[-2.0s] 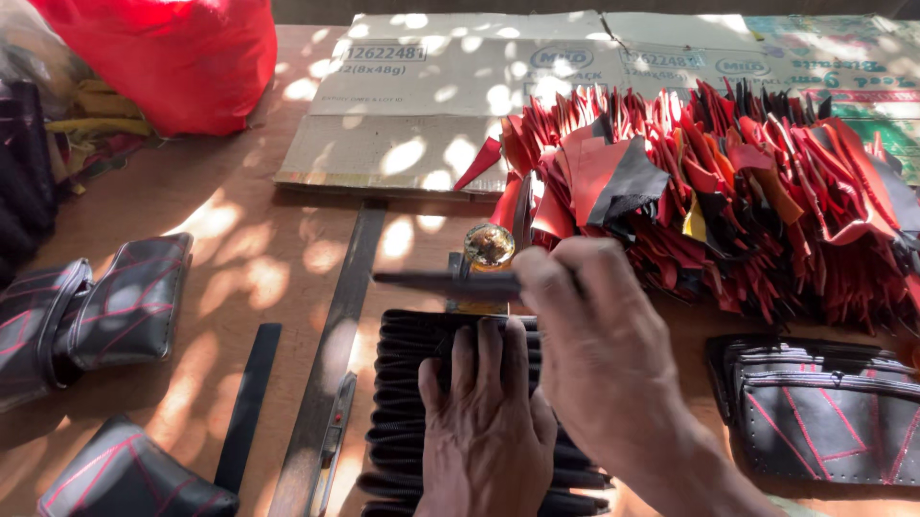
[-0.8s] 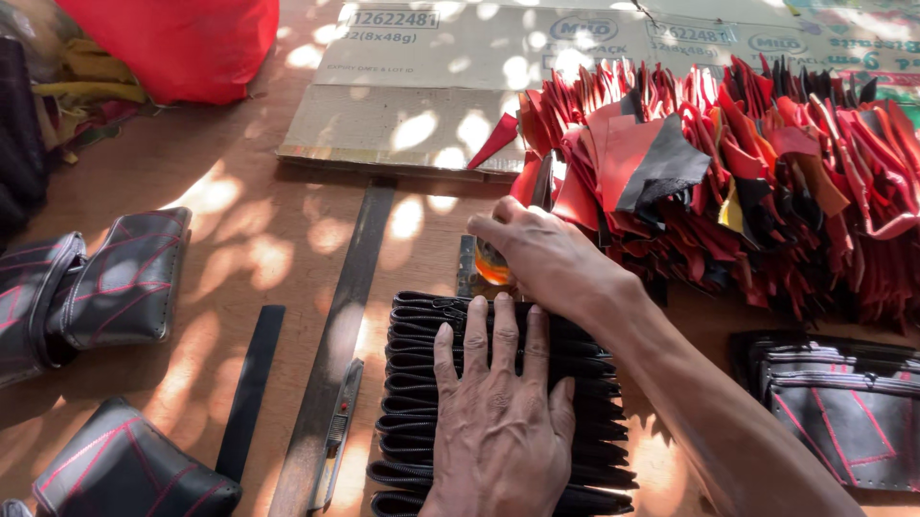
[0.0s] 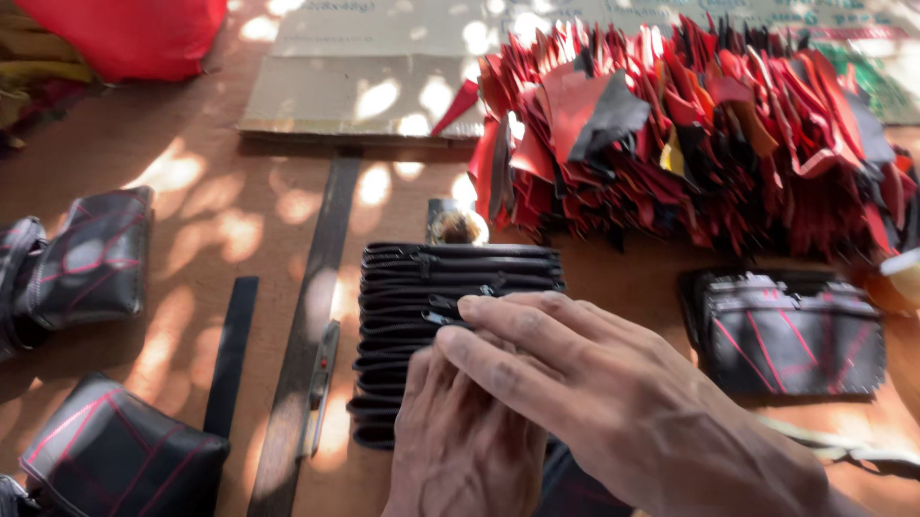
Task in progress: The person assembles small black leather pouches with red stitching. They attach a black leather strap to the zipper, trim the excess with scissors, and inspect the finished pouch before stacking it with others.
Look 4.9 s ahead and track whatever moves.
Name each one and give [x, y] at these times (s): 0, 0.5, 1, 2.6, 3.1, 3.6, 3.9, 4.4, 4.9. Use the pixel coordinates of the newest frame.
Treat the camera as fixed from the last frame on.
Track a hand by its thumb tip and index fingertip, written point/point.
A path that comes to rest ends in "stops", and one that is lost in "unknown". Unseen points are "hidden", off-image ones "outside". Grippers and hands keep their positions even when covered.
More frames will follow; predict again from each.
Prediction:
black leather zip pouch with red stitching and red lining: [572, 485] outside outside outside outside outside outside outside outside
left hand: [538, 397]/[528, 330] outside outside outside outside outside outside outside outside
right hand: [518, 422]/[454, 329] outside/[774, 513] outside outside outside outside outside outside outside

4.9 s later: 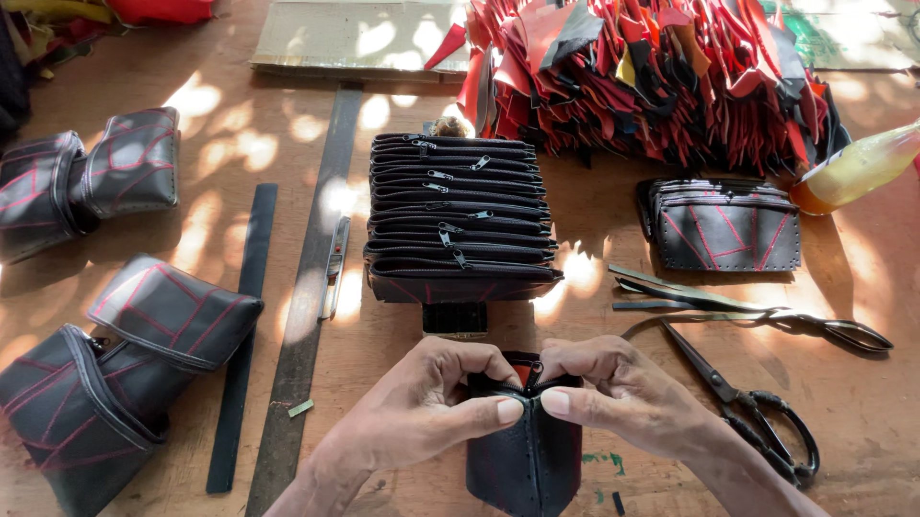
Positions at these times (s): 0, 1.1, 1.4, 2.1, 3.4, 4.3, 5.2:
black leather zip pouch with red stitching and red lining: [523, 445] [528, 451] [531, 455] [524, 427] [536, 403] [531, 439] [524, 489]
left hand: [517, 407]/[515, 410] [525, 406]/[511, 407] [539, 431]/[536, 423] [518, 416]/[506, 404] [525, 434]/[538, 403] outside/[471, 481] [534, 462]/[532, 439]
right hand: [551, 400]/[552, 415] [541, 416]/[549, 408] [564, 416]/[563, 419] [545, 408]/[543, 391] [548, 460]/[538, 395] [568, 459]/[543, 429] [540, 458]/[559, 441]

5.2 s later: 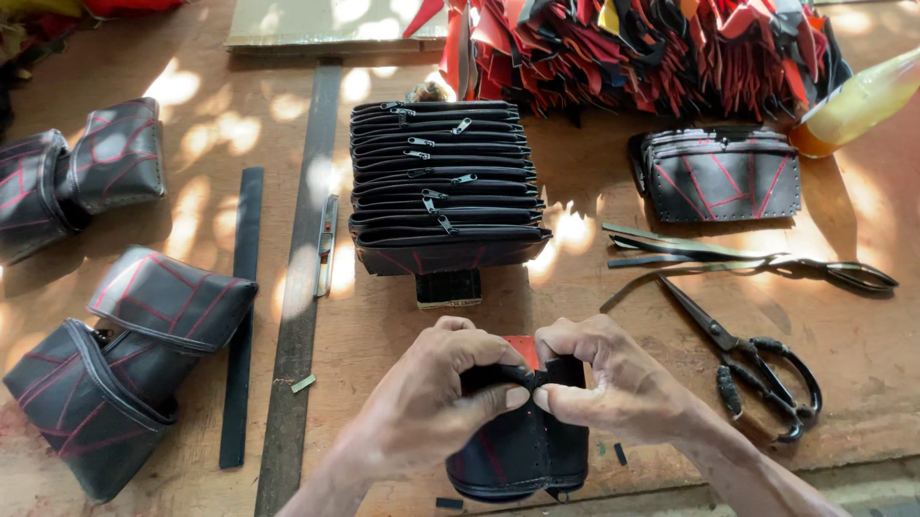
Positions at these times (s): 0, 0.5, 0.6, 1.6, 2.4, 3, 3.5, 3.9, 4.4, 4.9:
black leather zip pouch with red stitching and red lining: [517, 431] [511, 425] [511, 422] [507, 429] [509, 356] [540, 364] [539, 407] [528, 413] [531, 385] [522, 343]
left hand: [524, 402]/[522, 382] [520, 397]/[510, 397] [519, 397]/[509, 397] [510, 391]/[509, 397] [498, 388]/[492, 379] [493, 392]/[486, 392] [532, 384]/[536, 366] [545, 382]/[522, 376] [523, 366]/[531, 362] [506, 348]/[509, 319]
right hand: [533, 403]/[553, 387] [540, 401]/[547, 394] [540, 403]/[545, 394] [538, 384]/[552, 399] [568, 301]/[537, 285] [608, 340]/[587, 348] [609, 379]/[568, 361] [573, 388]/[565, 382] [544, 342]/[541, 287] [542, 372]/[549, 322]

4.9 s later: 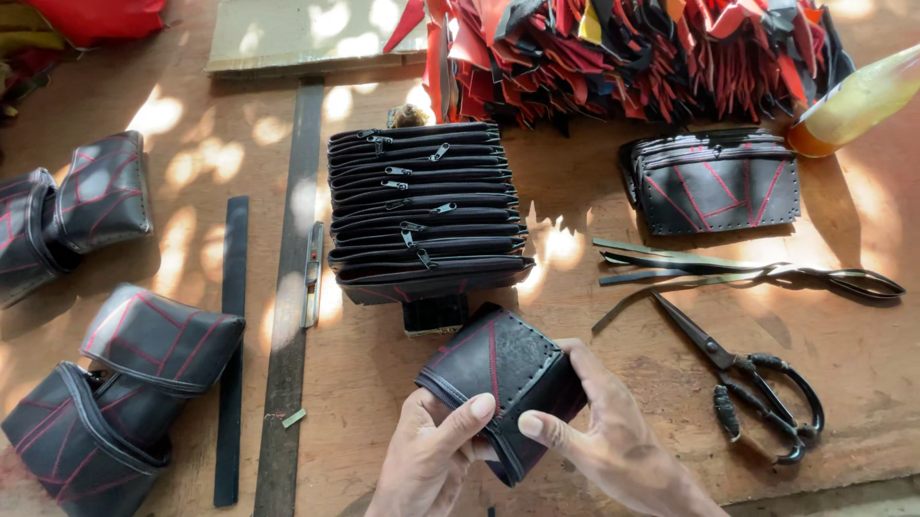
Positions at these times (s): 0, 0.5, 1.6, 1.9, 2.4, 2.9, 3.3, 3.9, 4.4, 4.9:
black leather zip pouch with red stitching and red lining: [503, 388] [491, 403] [501, 472] [507, 479] [505, 447] [531, 451] [515, 456] [505, 455] stops
left hand: [485, 398]/[491, 359] [499, 418]/[500, 398] [500, 435]/[500, 426] [501, 435]/[500, 430] [492, 499]/[503, 475] [413, 389]/[442, 353] [479, 385]/[487, 359] [483, 387]/[482, 359] [488, 389]/[483, 359] [490, 393]/[486, 356]
right hand: [522, 421]/[532, 362] [510, 414]/[525, 391] [517, 426]/[532, 442] [512, 423]/[529, 427] [566, 493]/[551, 469] [590, 372]/[559, 367] [521, 415]/[513, 368] [508, 409]/[509, 371] [508, 408]/[512, 377] [506, 380]/[497, 370]

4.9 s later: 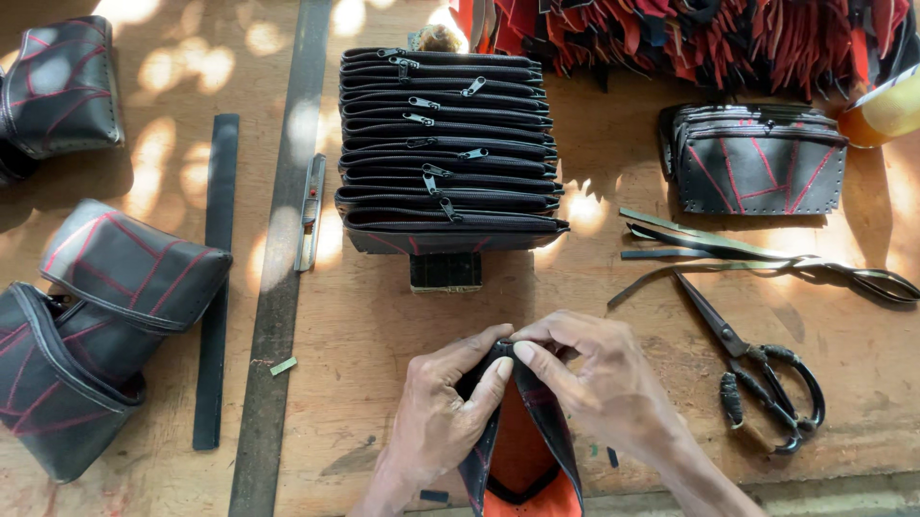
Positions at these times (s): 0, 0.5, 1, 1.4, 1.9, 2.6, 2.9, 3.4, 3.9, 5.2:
left hand: [509, 365]/[505, 325] [503, 358]/[506, 315] [496, 365]/[503, 324] [496, 368]/[504, 325] [502, 367]/[503, 321] [501, 402]/[489, 322] [504, 400]/[491, 323] [498, 434]/[475, 340] [501, 434]/[478, 344] [508, 453]/[476, 342]
right hand: [526, 352]/[515, 340] [509, 346]/[519, 341] [524, 375]/[523, 353] [520, 375]/[524, 360] [520, 377]/[522, 359] [527, 404]/[532, 375] [524, 404]/[531, 381] [532, 414]/[525, 367] [540, 435]/[533, 380] [533, 434]/[531, 382]

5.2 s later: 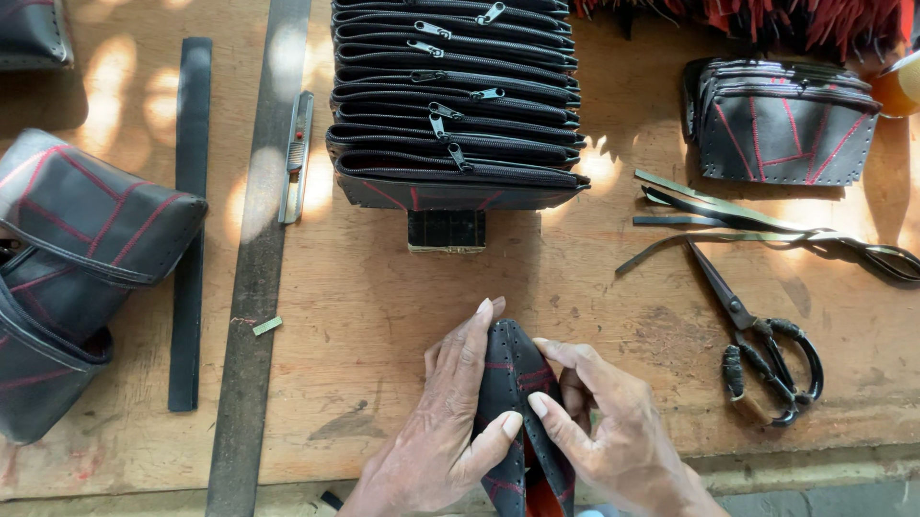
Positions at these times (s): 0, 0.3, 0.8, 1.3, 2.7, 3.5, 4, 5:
black leather zip pouch with red stitching and red lining: [520, 416] [520, 415] [513, 420] [500, 411] [511, 375] [509, 385] [507, 384] [510, 395]
left hand: [513, 422]/[483, 304] [509, 421]/[473, 303] [509, 397]/[487, 307] [472, 355]/[451, 312] [504, 376]/[479, 343] [506, 373]/[484, 339] [504, 373]/[476, 334] [506, 394]/[487, 359]
right hand: [538, 403]/[537, 349] [531, 401]/[533, 353] [526, 381]/[534, 368] [576, 351]/[554, 333] [533, 371]/[540, 354] [526, 376]/[537, 360] [528, 354]/[542, 361] [522, 385]/[558, 388]

